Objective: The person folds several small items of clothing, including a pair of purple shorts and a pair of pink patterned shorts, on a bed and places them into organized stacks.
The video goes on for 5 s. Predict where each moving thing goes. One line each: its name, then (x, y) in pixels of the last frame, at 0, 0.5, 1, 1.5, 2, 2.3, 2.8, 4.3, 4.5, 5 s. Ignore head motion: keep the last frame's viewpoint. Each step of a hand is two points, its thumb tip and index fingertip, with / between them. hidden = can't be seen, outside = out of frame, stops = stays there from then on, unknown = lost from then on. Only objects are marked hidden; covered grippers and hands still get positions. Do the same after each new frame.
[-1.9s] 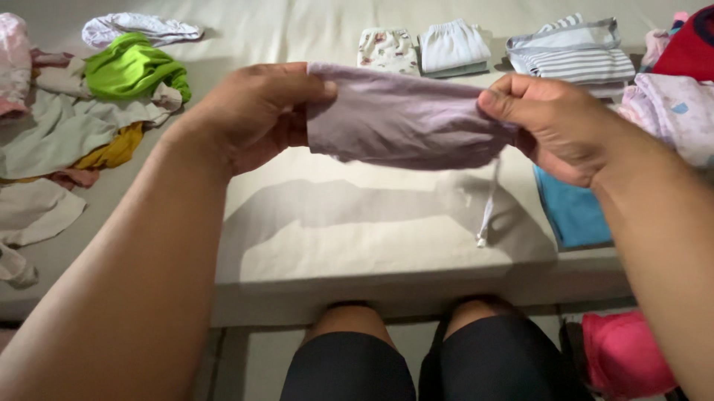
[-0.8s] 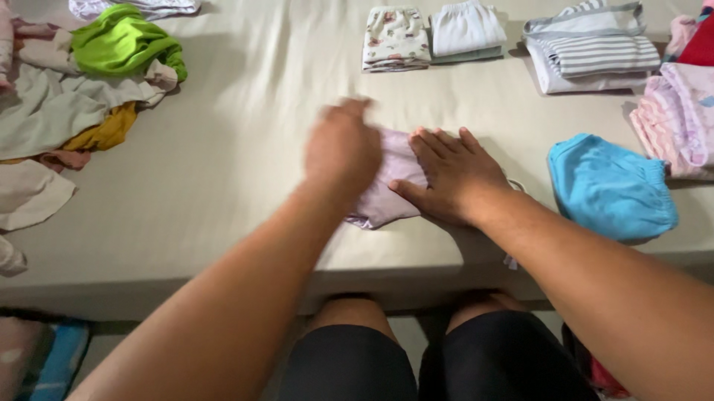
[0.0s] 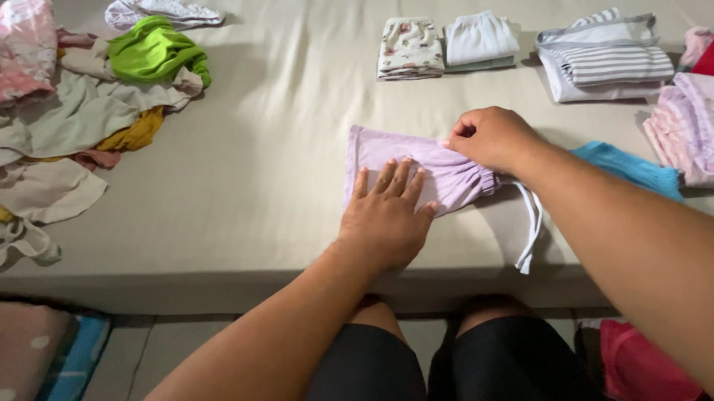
purple drawstring shorts: (415, 173) (414, 169) (413, 179) (410, 179) (412, 170) (418, 74) (430, 192) (430, 192) (429, 192) (423, 190)
left hand: (431, 206)/(417, 168) (435, 208)/(418, 170) (367, 124)/(359, 131) (364, 136)/(349, 146) (359, 126)/(359, 123) (345, 45)/(348, 41) (339, 222)/(353, 224) (391, 207)/(385, 173) (391, 207)/(384, 172) (396, 205)/(381, 159)
right hand: (448, 147)/(456, 144) (426, 173)/(427, 152) (418, 194)/(434, 141) (409, 202)/(439, 137) (468, 157)/(471, 152) (507, 66)/(511, 43) (497, 237)/(491, 219) (472, 235)/(470, 227) (472, 237)/(472, 226) (429, 226)/(436, 169)

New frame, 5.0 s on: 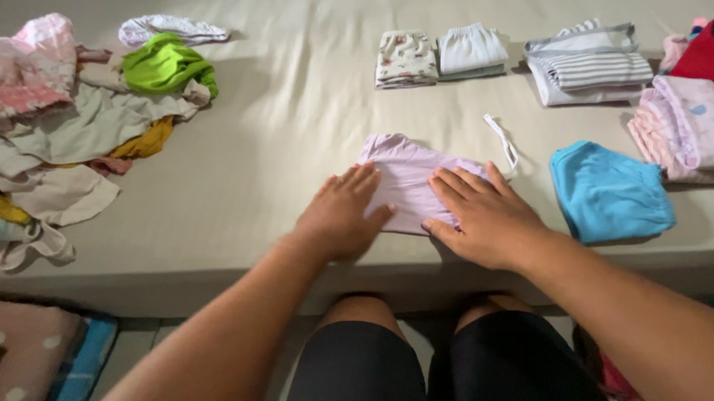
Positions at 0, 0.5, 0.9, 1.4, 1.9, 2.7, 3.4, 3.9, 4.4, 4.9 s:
purple drawstring shorts: (419, 189) (411, 187) (416, 195) (419, 187) (422, 197) (411, 189) (407, 185) (410, 179) (409, 186) (414, 170)
left hand: (395, 204)/(380, 162) (388, 136)/(378, 146) (415, 153)/(411, 146) (386, 219)/(382, 175) (354, 241)/(358, 231) (341, 124)/(340, 129) (397, 175)/(381, 142) (357, 231)/(357, 206) (356, 234)/(361, 226) (367, 150)/(362, 168)
right hand: (426, 223)/(430, 171) (399, 208)/(421, 159) (395, 216)/(425, 157) (437, 240)/(441, 170) (496, 241)/(485, 220) (486, 143)/(478, 138) (412, 188)/(418, 151) (442, 216)/(438, 196) (458, 222)/(452, 208) (463, 194)/(459, 184)

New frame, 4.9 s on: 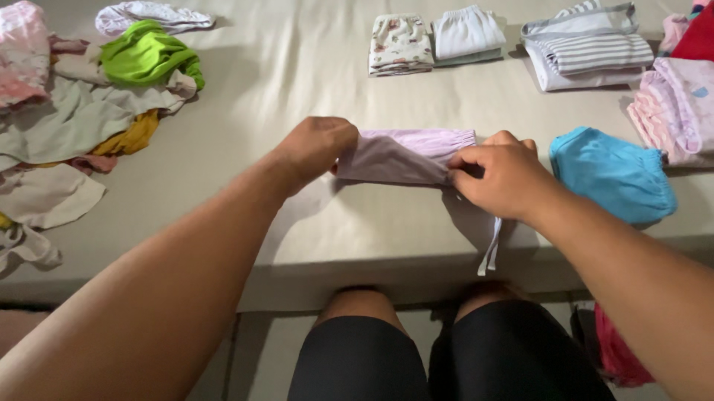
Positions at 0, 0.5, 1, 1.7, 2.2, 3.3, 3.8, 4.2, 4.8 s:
purple drawstring shorts: (404, 156) (403, 152) (401, 157) (393, 160) (408, 161) (425, 208) (430, 208) (424, 210) (429, 207)
left hand: (354, 136)/(350, 155) (360, 136)/(349, 137) (360, 146)/(341, 139) (367, 157)/(350, 135) (348, 156)/(340, 171) (393, 236)/(399, 227) (406, 185)/(393, 201) (393, 186)/(380, 187) (455, 226)/(452, 178)
right hand: (455, 180)/(451, 169) (444, 173)/(450, 161) (451, 175)/(455, 162) (391, 195)/(403, 142) (361, 210)/(375, 158) (442, 249)/(430, 226) (458, 191)/(450, 193) (448, 191)/(443, 197) (485, 199)/(489, 186)

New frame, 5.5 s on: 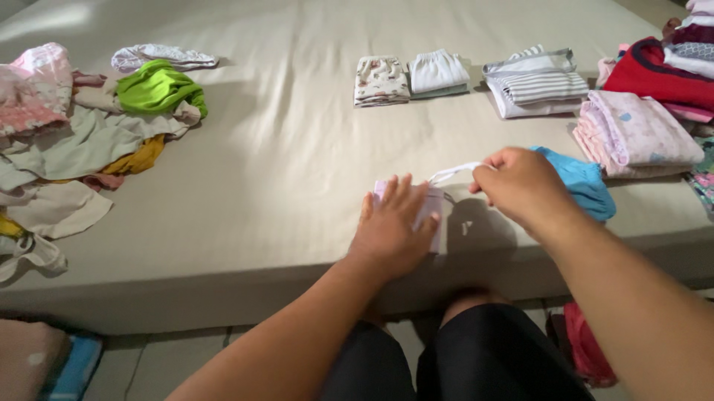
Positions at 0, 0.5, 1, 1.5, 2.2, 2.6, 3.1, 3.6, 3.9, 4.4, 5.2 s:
purple drawstring shorts: (413, 214) (407, 207) (403, 222) (402, 217) (406, 233) (402, 235) (403, 212) (401, 215) (400, 214) (401, 215) (407, 217)
left hand: (431, 215)/(420, 178) (378, 179)/(393, 195) (409, 187)/(416, 167) (374, 174)/(384, 168) (376, 169)/(366, 171) (405, 208)/(394, 212) (406, 296)/(386, 189) (381, 198)/(375, 215) (377, 193)/(368, 202) (376, 191)/(357, 191) (390, 196)/(371, 164)
right hand: (475, 175)/(473, 181) (410, 234)/(407, 207) (427, 213)/(446, 199) (427, 215)/(422, 202) (437, 243)/(432, 237) (434, 239)/(426, 233) (424, 197)/(415, 199) (424, 188)/(424, 195) (427, 194)/(440, 190) (428, 199)/(443, 176) (426, 209)/(441, 180)

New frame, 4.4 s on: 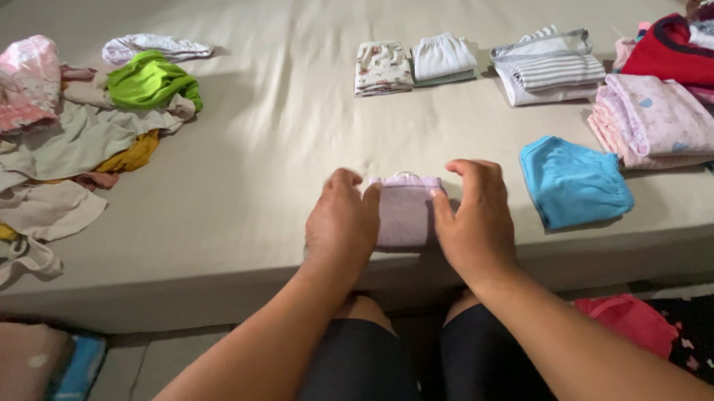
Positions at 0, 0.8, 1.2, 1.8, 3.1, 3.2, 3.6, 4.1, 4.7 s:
purple drawstring shorts: (405, 212) (412, 213) (411, 217) (426, 209) (573, 249) (577, 246) (587, 235) (599, 225) (664, 214)
left hand: (380, 186)/(359, 186) (394, 191)/(373, 158) (394, 202)/(368, 215) (411, 191)/(408, 199) (550, 207)/(539, 216) (553, 209)/(542, 218) (553, 176)/(549, 205) (590, 175)/(586, 197) (614, 181)/(602, 193)
right hand: (434, 195)/(450, 170) (431, 205)/(447, 174) (435, 205)/(458, 224) (449, 194)/(444, 197) (582, 217)/(554, 213) (588, 218)/(556, 216) (607, 210)/(568, 211) (622, 203)/(583, 200) (690, 189)/(647, 191)

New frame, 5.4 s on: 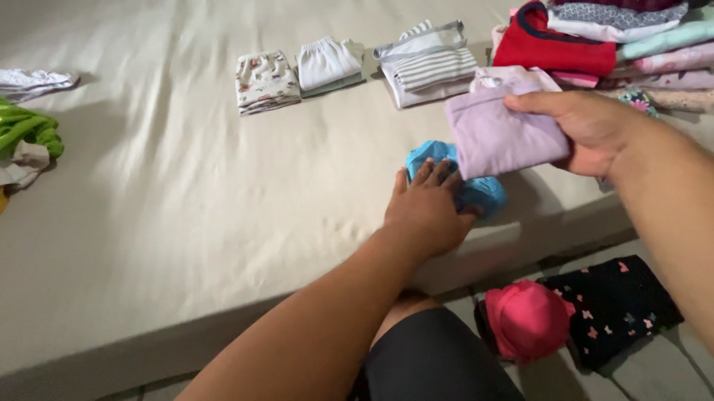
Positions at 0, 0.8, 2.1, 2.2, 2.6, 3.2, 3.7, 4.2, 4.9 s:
purple drawstring shorts: (504, 128) outside (369, 29) (366, 28) (204, 25) stops
left hand: (481, 201)/(461, 156) (370, 8)/(378, 24) (361, 69)/(359, 70) (359, 47)/(356, 51) (319, 51)/(315, 35) outside outside outside outside
right hand: (509, 101)/(489, 95) outside/(380, 9) (404, 50)/(408, 44) (406, 48)/(412, 39) (342, 43)/(344, 35) outside outside outside outside

